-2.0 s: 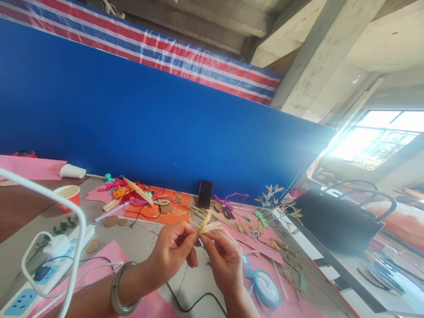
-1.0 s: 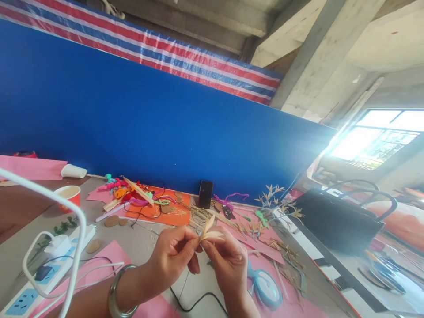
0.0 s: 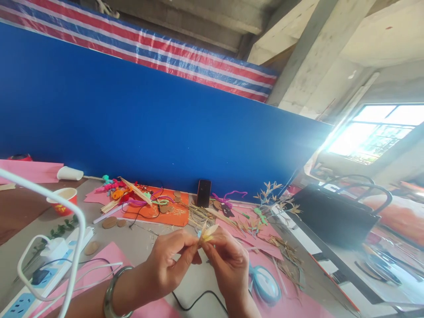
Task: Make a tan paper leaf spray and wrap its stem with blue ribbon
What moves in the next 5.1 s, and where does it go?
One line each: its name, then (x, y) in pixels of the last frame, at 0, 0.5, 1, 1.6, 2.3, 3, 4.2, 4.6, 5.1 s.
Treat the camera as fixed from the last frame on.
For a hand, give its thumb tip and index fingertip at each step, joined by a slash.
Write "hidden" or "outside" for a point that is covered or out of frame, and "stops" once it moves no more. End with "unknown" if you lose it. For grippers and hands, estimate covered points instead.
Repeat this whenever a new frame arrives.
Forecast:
tan paper leaf spray: (205, 235) (205, 237) (205, 235) (204, 234) (204, 231) (201, 230) (202, 241) (202, 241) (201, 244)
left hand: (195, 248)/(203, 253) (197, 244)/(202, 248) (200, 242)/(198, 258) (197, 239)/(201, 245) (190, 243)/(198, 237) (189, 244)/(196, 234) (198, 245)/(198, 247) (193, 243)/(198, 242) (192, 243)/(196, 243)
right hand: (204, 242)/(204, 246) (203, 244)/(201, 248) (202, 243)/(202, 246) (202, 240)/(201, 245) (199, 238)/(199, 244) (196, 237)/(194, 238) (199, 248)/(200, 246) (211, 244)/(208, 247) (211, 243)/(212, 256)

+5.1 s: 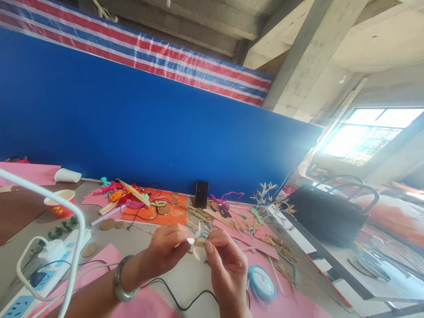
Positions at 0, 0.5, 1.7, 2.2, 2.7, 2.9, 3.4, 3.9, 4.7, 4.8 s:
tan paper leaf spray: (198, 242) (195, 240) (200, 240) (201, 251) (204, 252) (202, 247) (198, 238) (189, 228) (195, 248) (196, 251)
left hand: (189, 241)/(193, 241) (189, 240)/(190, 247) (188, 240)/(195, 238) (193, 249)/(195, 254) (193, 247)/(194, 253) (191, 244)/(192, 250) (188, 237)/(188, 243) (182, 233)/(183, 239) (193, 246)/(189, 253) (192, 247)/(189, 254)
right hand: (207, 241)/(208, 253) (206, 241)/(207, 260) (213, 299)/(208, 253) (200, 253)/(200, 247) (186, 223)/(191, 228) (199, 244)/(199, 231) (199, 224)/(196, 210) (198, 254)/(179, 248) (186, 235)/(198, 239) (184, 235)/(195, 239)

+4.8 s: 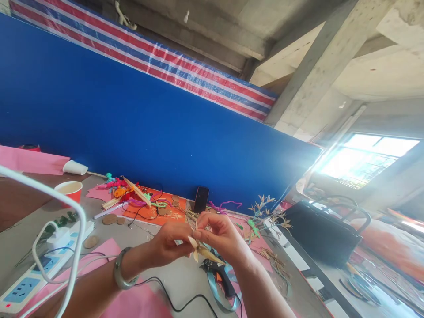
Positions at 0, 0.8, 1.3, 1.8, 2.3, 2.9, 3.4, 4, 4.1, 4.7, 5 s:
tan paper leaf spray: (199, 249) (193, 226) (197, 224) (195, 223) (171, 199) (129, 187) (117, 181) (142, 189) (142, 189) (141, 183) (140, 181)
left hand: (196, 246)/(192, 252) (187, 228)/(187, 231) (192, 228)/(192, 231) (192, 227)/(190, 232) (171, 208)/(170, 209) (133, 196)/(131, 198) (123, 189)/(120, 187) (143, 199)/(141, 197) (144, 199)/(141, 198) (141, 191)/(138, 192) (139, 188)/(139, 191)
right hand: (192, 232)/(200, 238) (194, 240)/(199, 237) (197, 231)/(197, 228) (191, 247)/(184, 243) (212, 242)/(217, 244) (194, 270)/(195, 272) (189, 280)/(184, 288) (188, 278)/(182, 280) (185, 279)/(178, 277) (170, 202)/(166, 197) (157, 196)/(159, 195)

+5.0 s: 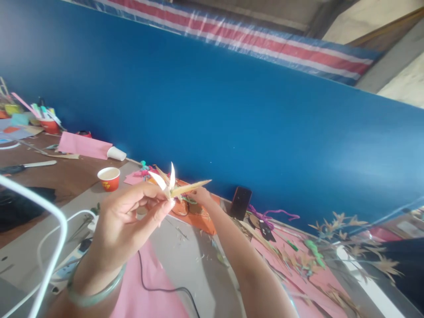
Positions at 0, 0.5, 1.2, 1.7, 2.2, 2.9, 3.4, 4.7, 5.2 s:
tan paper leaf spray: (172, 191) (182, 196) (224, 212) (221, 230) (210, 209) (208, 207) (217, 237) (230, 232) (228, 228)
left hand: (171, 201)/(170, 206) (179, 206)/(177, 211) (226, 219)/(220, 221) (224, 237)/(219, 238) (214, 220)/(211, 220) (214, 219)/(210, 222) (213, 240)/(214, 243) (223, 235)/(217, 238) (222, 229)/(216, 233)
right hand: (189, 192)/(190, 190) (190, 190)/(190, 187) (240, 226)/(242, 231) (243, 243)/(245, 243) unknown

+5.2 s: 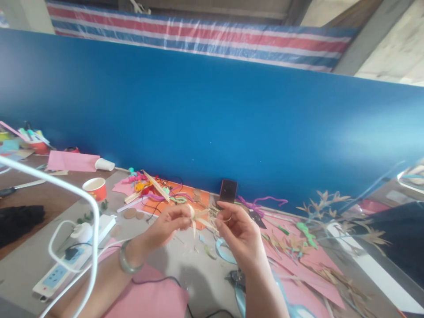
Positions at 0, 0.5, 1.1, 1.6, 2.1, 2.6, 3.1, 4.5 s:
tan paper leaf spray: (197, 217) (196, 212) (202, 218) (203, 218) (204, 217) (197, 221) (199, 244) (198, 265)
left hand: (190, 218)/(187, 224) (192, 217)/(190, 217) (196, 223)/(194, 226) (190, 225)/(195, 225) (192, 233)/(198, 224) (192, 222)/(187, 229) (195, 244)/(192, 243) (195, 260)/(193, 260)
right hand: (218, 219)/(218, 205) (208, 219)/(203, 221) (202, 220)/(203, 224) (201, 220)/(203, 225) (202, 220)/(205, 225) (205, 221)/(203, 221) (206, 238)/(201, 239) (209, 253)/(202, 243)

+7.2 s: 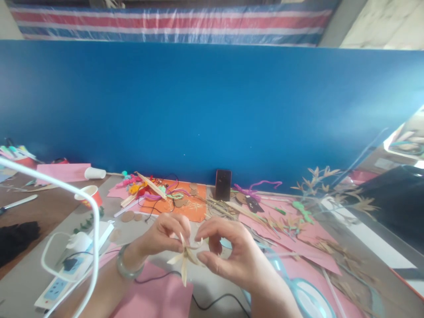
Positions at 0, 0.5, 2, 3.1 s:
tan paper leaf spray: (185, 254) (188, 254) (193, 265) (186, 254)
left hand: (187, 254)/(188, 248) (188, 257)/(188, 250) (191, 260)/(189, 261) (185, 253)/(181, 249)
right hand: (198, 253)/(198, 242) (194, 244)/(199, 259) (187, 251)/(188, 258) (190, 241)/(200, 254)

